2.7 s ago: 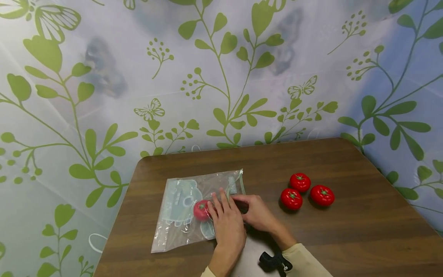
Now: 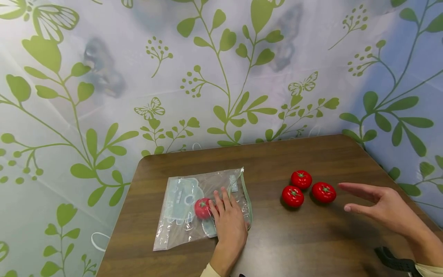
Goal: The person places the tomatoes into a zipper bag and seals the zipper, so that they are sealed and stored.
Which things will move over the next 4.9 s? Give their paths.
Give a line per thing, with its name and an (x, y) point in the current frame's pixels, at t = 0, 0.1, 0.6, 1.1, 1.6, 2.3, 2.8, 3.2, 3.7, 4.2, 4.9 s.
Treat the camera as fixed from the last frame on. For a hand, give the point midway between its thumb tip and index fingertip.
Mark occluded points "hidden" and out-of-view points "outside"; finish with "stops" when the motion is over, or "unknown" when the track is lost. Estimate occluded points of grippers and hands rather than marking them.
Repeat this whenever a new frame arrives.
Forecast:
red tomato: (323, 192) (323, 192) (323, 192) (323, 192) (323, 192) (323, 193) (323, 192) (325, 193) (329, 194) (325, 193) (310, 190)
right hand: (347, 197) (349, 196) (350, 196) (344, 195) (339, 193) (333, 192) (331, 192) (333, 193) (337, 194) (333, 193) (316, 190)

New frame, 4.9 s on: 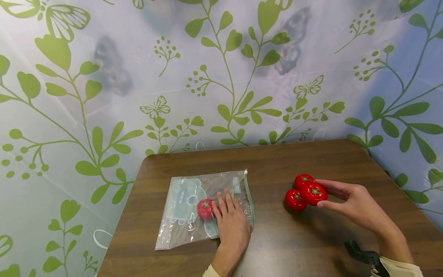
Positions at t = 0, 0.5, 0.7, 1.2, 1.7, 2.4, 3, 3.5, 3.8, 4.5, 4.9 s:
red tomato: (314, 193) (293, 193) (284, 193) (272, 188) (260, 187) (248, 193) (242, 194) (241, 196) (241, 195) (237, 194) (232, 193)
right hand: (320, 194) (299, 193) (292, 192) (277, 188) (265, 187) (252, 192) (246, 195) (244, 196) (245, 196) (243, 194) (241, 193)

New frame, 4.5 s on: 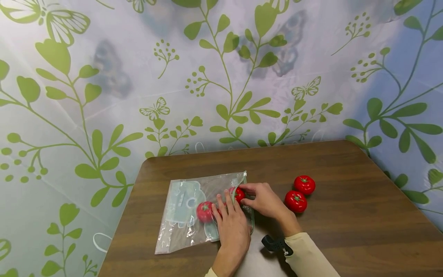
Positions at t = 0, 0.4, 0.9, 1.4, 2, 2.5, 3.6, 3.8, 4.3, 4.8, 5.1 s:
red tomato: (236, 195) (232, 195) (222, 194) stops
right hand: (243, 195) (240, 194) (234, 198) (237, 197) (256, 193) (279, 190) (333, 192) (337, 191) (334, 189) (324, 186) (320, 185)

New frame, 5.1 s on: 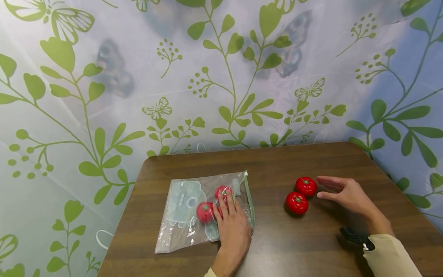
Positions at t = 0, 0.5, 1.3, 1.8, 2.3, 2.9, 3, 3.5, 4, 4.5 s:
red tomato: (306, 186) (306, 186) (311, 185) (320, 187) (314, 190) (292, 193) (288, 192) (274, 191) (260, 190) (250, 193)
right hand: (322, 187) (316, 186) (320, 186) (330, 188) (324, 192) (301, 194) (297, 193) (282, 192) (267, 190) (256, 192)

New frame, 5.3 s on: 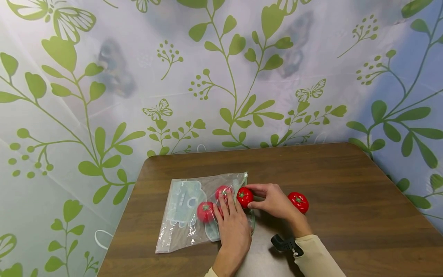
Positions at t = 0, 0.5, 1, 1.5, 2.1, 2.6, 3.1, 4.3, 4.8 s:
red tomato: (244, 197) (242, 198) (240, 198) (237, 197) (228, 194) stops
right hand: (249, 197) (247, 199) (247, 198) (243, 195) (237, 196) (245, 197) (260, 195) (316, 199) (322, 203)

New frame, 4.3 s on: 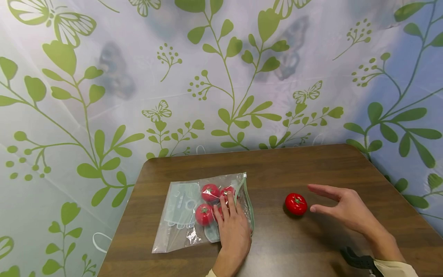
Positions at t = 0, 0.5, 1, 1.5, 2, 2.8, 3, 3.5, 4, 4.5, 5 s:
red tomato: (296, 204) (296, 204) (296, 204) (297, 204) (297, 204) (283, 202) (275, 201) (260, 201) (249, 202) (243, 204) (241, 202)
right hand: (314, 199) (320, 202) (313, 204) (306, 204) (304, 204) (291, 203) (283, 202) (267, 200) (256, 203) (249, 205) (245, 203)

